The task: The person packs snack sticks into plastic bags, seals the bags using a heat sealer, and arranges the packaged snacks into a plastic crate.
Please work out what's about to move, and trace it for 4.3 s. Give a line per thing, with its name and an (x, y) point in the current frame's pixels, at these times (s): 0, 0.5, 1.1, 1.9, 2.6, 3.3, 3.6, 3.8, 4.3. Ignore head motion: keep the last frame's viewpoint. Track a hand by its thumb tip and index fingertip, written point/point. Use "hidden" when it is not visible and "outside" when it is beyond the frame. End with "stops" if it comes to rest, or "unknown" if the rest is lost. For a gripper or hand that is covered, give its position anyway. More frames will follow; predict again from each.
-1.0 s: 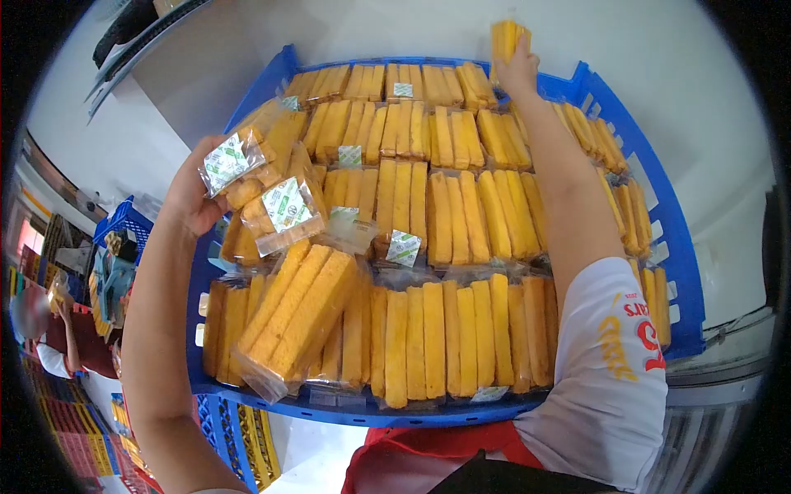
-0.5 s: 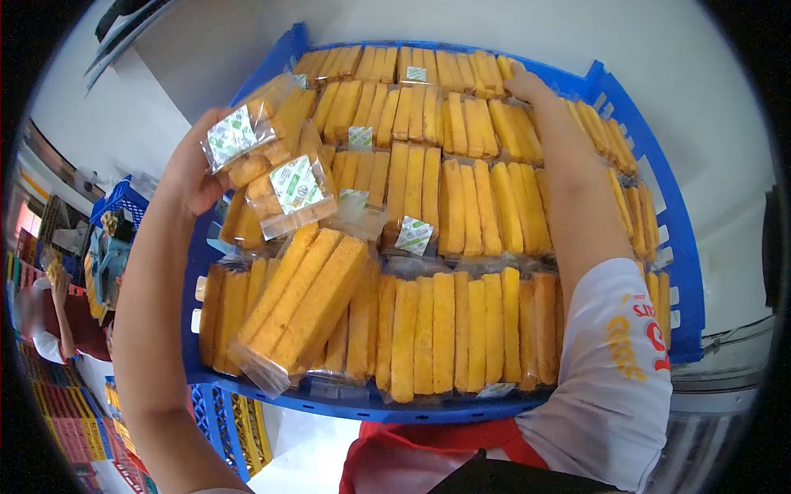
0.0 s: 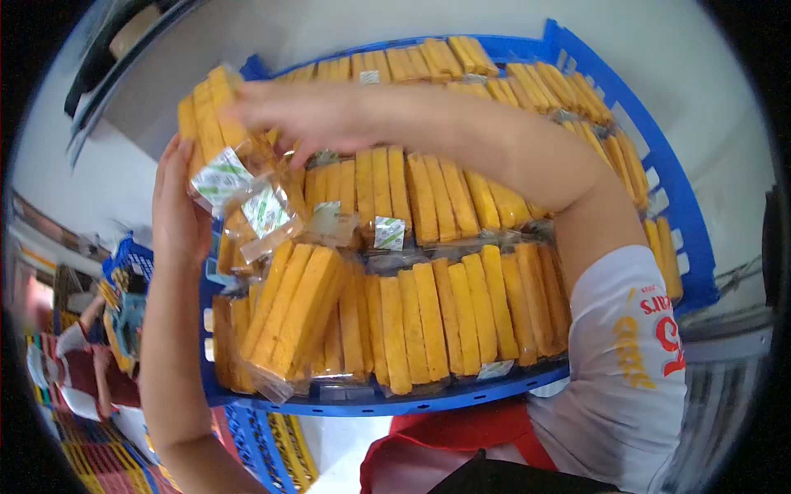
bag of yellow snack sticks: (218, 133) outside (495, 41) (496, 55) stops
bag of yellow snack sticks: (267, 210) (267, 210) (265, 203) (237, 144) (528, 4) (517, 46) (518, 55) (510, 51) (526, 56)
bag of yellow snack sticks: (295, 311) (295, 311) (295, 311) (295, 311) (295, 311) (295, 311) (295, 311) (288, 306) (260, 185)
left hand: (187, 143)/(200, 135) (200, 147)/(199, 142) (248, 171)/(239, 171) (229, 153)/(214, 137) (260, 218)/(233, 187) (312, 266)/(273, 195) (330, 293)/(294, 196) (312, 279)/(287, 187) (240, 161)/(211, 150)
right hand: (220, 121)/(235, 106) outside (498, 57)/(508, 29) (328, 90)/(319, 80) (515, 22)/(542, 6) (525, 67)/(528, 50) (517, 75)/(527, 64) (502, 64)/(510, 47) (294, 225)/(270, 132)

